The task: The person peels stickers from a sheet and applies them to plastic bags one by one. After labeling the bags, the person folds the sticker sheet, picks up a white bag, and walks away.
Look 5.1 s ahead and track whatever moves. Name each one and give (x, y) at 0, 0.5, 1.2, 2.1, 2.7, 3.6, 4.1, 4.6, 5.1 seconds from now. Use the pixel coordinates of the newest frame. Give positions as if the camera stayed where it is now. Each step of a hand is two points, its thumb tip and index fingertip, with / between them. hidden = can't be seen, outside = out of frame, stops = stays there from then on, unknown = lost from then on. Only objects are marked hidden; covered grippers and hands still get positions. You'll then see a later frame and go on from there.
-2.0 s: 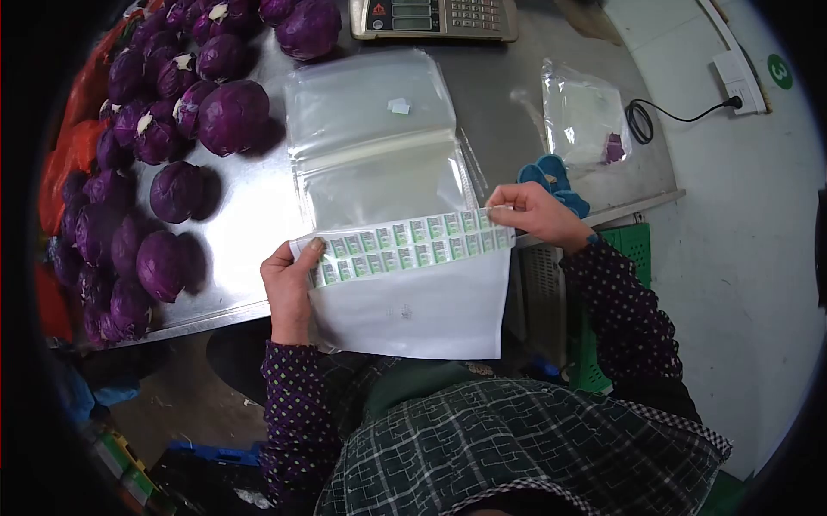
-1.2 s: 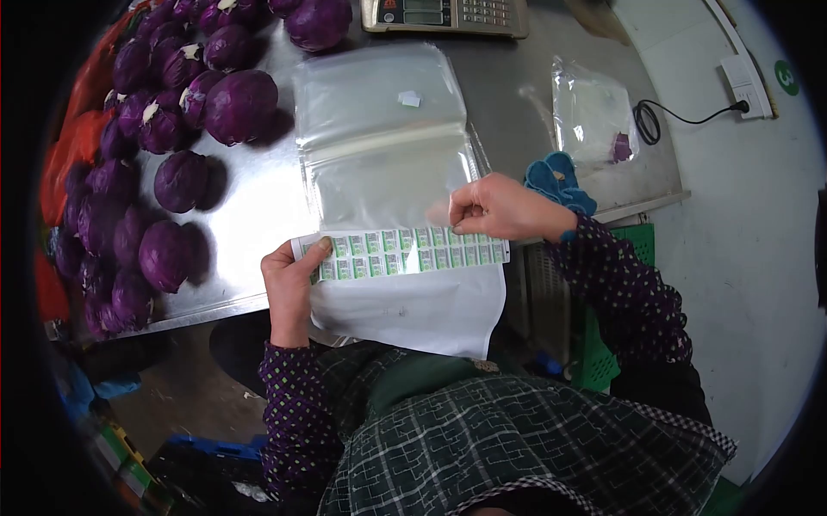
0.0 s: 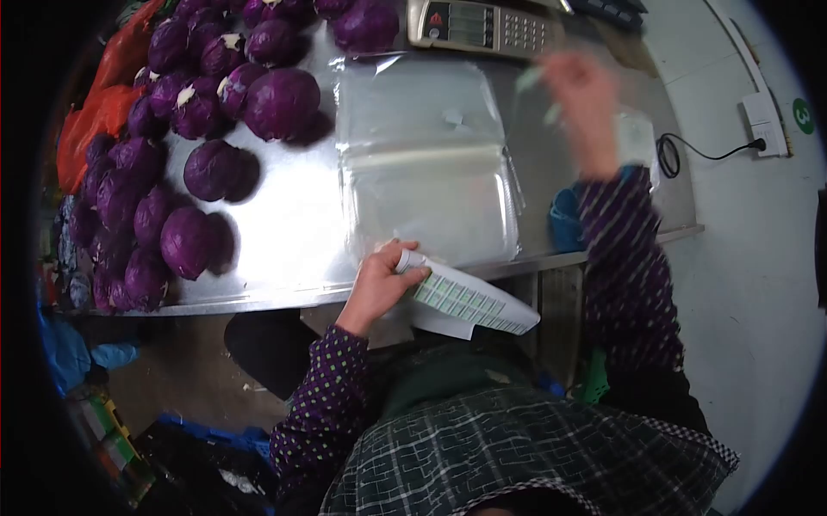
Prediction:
white sheet of green stickers: (463, 301) (462, 304) (463, 306) (465, 307) (467, 307) (465, 305) (462, 280) (449, 279) (444, 292)
clear plastic bag: (452, 116) (415, 108) hidden hidden hidden hidden hidden hidden hidden
clear plastic bag: (429, 210) (425, 213) (413, 110) hidden hidden hidden hidden hidden hidden
clear plastic bag: hidden hidden (425, 212) (413, 108) hidden hidden hidden hidden hidden
clear plastic bag: hidden hidden hidden (421, 211) (424, 213) (413, 107) hidden hidden hidden
clear plastic bag: hidden hidden hidden hidden hidden (422, 210) (420, 111) stops
left hand: (424, 271)/(421, 262) (429, 281)/(428, 275) (434, 280)/(431, 271) (435, 280)/(431, 273) (436, 279)/(431, 275) (435, 273)/(430, 268) (420, 253)/(421, 249) (394, 241)/(394, 238) (386, 253)/(384, 250)
right hand: (541, 70)/(537, 68) (449, 241)/(456, 218) (456, 217)/(461, 221) (454, 231)/(462, 207) (460, 220)/(463, 218) (447, 230)/(453, 218) (480, 260)/(480, 218) (498, 256)/(496, 235) (469, 256)/(465, 237)

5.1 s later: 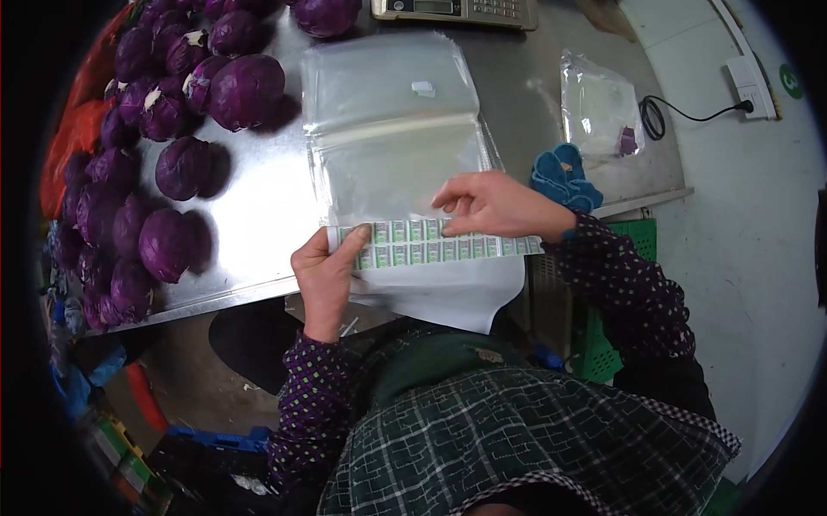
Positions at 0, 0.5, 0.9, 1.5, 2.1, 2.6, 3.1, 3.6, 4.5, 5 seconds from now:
white sheet of green stickers: (426, 264) (419, 269) (443, 273) (451, 273) (464, 302) (449, 269) (470, 301) (450, 272) (452, 272) (438, 247)
clear plastic bag: (398, 170) (398, 170) (398, 170) (396, 108) (380, 80) hidden hidden hidden hidden hidden
clear plastic bag: hidden hidden hidden hidden (399, 185) (384, 80) (384, 80) hidden hidden hidden
clear plastic bag: hidden hidden hidden hidden hidden (397, 182) (400, 184) (401, 185) (384, 78) hidden
clear plastic bag: hidden hidden hidden hidden hidden hidden hidden hidden (402, 183) (390, 78)
left hand: (361, 229)/(360, 225) (360, 230)/(360, 230) (406, 239)/(398, 236) (412, 239)/(407, 233) (433, 272)/(424, 261) (417, 242)/(409, 237) (438, 269)/(428, 253) (420, 241)/(415, 243) (417, 238)/(409, 228) (405, 217)/(411, 222)
right hand: (449, 224)/(444, 205) (439, 221)/(441, 212) (435, 200)/(454, 177) (463, 92)/(462, 84) (426, 195)/(432, 192) (421, 170)/(429, 148) (426, 198)/(433, 191) (427, 187)/(439, 193) (430, 178)/(433, 172) (444, 234)/(440, 210)

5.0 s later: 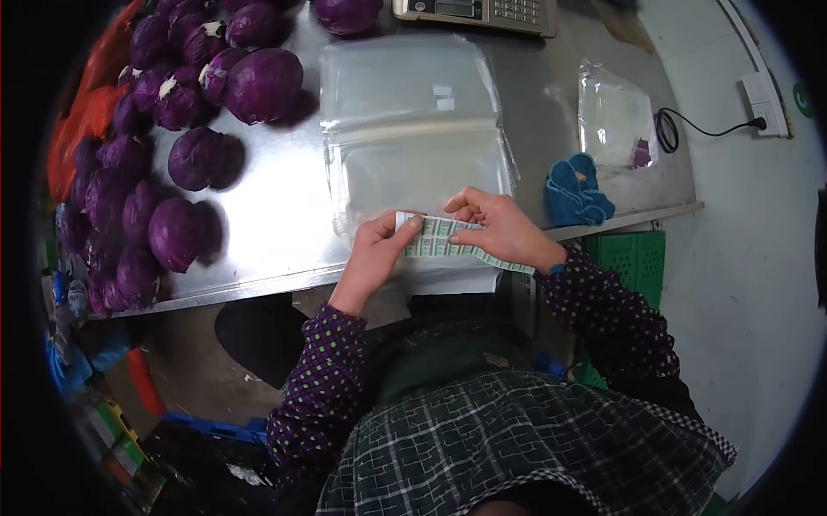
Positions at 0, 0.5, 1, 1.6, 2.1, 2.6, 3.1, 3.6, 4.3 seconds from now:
white sheet of green stickers: (450, 252) (453, 274) (457, 279) (469, 299) (454, 278) (458, 287) (456, 291) (456, 282) (473, 308)
clear plastic bag: (416, 172) (416, 172) (416, 172) (416, 178) (432, 98) (408, 77) (408, 77) hidden hidden
clear plastic bag: hidden hidden hidden hidden hidden (418, 184) (413, 182) (408, 79) (408, 79)
left hand: (418, 220)/(424, 226) (420, 228)/(405, 254) (424, 232)/(406, 245) (446, 266)/(423, 271) (425, 231)/(408, 243) (429, 253)/(405, 265) (433, 254)/(416, 259) (423, 240)/(411, 252) (457, 285)/(439, 285)
right hand: (456, 239)/(453, 215) (440, 238)/(440, 228) (445, 175)/(464, 173) (434, 210)/(444, 203) (483, 98)/(487, 93) (440, 213)/(448, 196) (448, 181)/(451, 181) (454, 164)/(467, 138) (445, 191)/(449, 189)

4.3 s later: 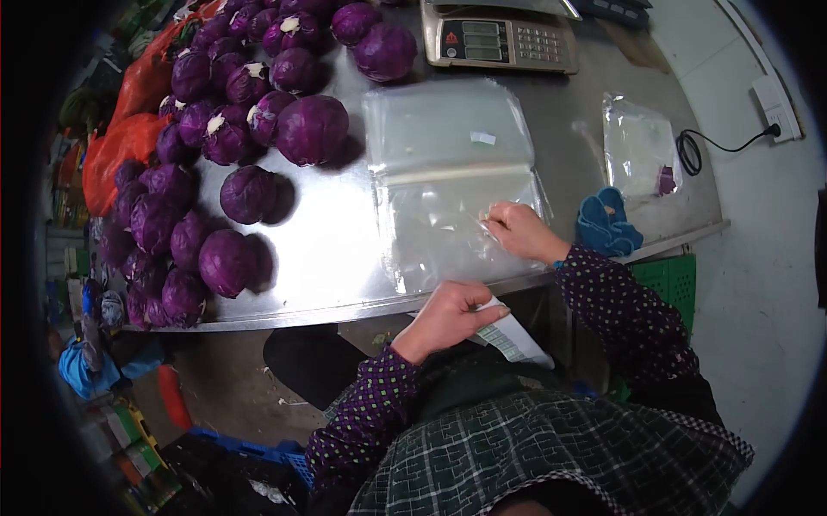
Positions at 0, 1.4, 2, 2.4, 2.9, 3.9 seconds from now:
white sheet of green stickers: (510, 338) (511, 319) (505, 314) (506, 310) (501, 318) hidden
left hand: (497, 317)/(480, 317) (472, 268)/(467, 277) (463, 274)/(458, 276) (465, 270)/(462, 269) (469, 271)/(466, 268) (453, 270)/(449, 260)

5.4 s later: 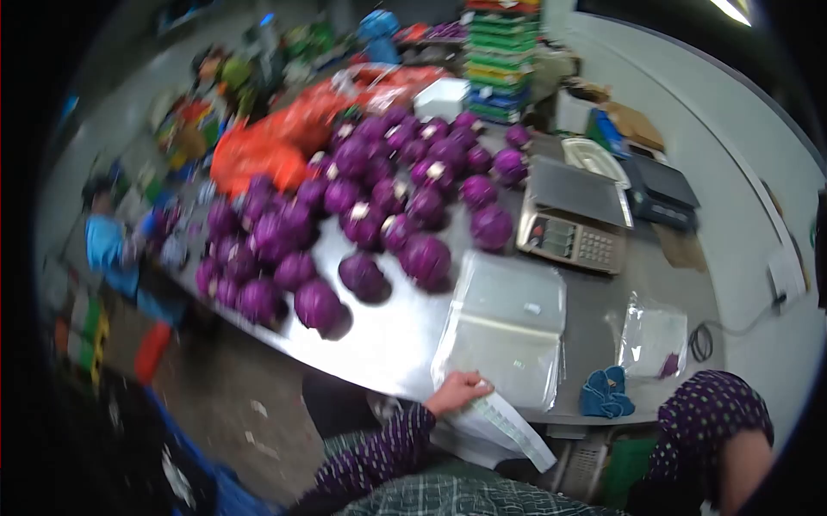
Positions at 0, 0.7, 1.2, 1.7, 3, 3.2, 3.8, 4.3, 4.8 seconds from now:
white sheet of green stickers: (504, 428) (498, 433) (500, 430) (501, 428) (507, 422) (509, 418) (504, 414) (500, 419) (507, 407)
clear plastic bag: (501, 359) (501, 359) (501, 359) (501, 359) (498, 361) (536, 294) (510, 290) (510, 290) hidden
clear plastic bag: hidden hidden hidden hidden hidden (499, 357) (499, 357) (496, 364) (512, 293)

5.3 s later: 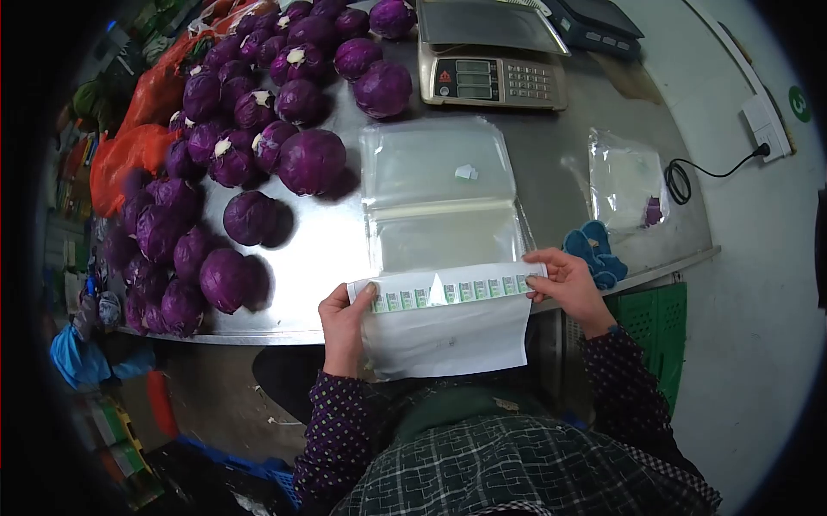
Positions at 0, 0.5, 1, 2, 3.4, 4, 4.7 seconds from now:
white sheet of green stickers: (445, 316) (438, 320) (430, 341) (420, 342) (473, 342) (470, 329) (483, 333)
clear plastic bag: (446, 241) (446, 241) (446, 241) (446, 241) (445, 253) (433, 163) hidden
clear plastic bag: hidden hidden hidden hidden hidden (444, 253) (441, 199)
left hand: (372, 288)/(372, 285) (361, 309)/(362, 304) (346, 309)/(347, 304) (359, 309)/(360, 307) (455, 327)/(451, 320) (440, 308)/(437, 298) (450, 309)/(444, 296)
right hand: (529, 281)/(523, 259) (515, 286)/(511, 265) (513, 307)/(518, 314) (483, 316)/(480, 308) (467, 272)/(473, 273) (475, 251)/(490, 228) (496, 175)/(497, 176)

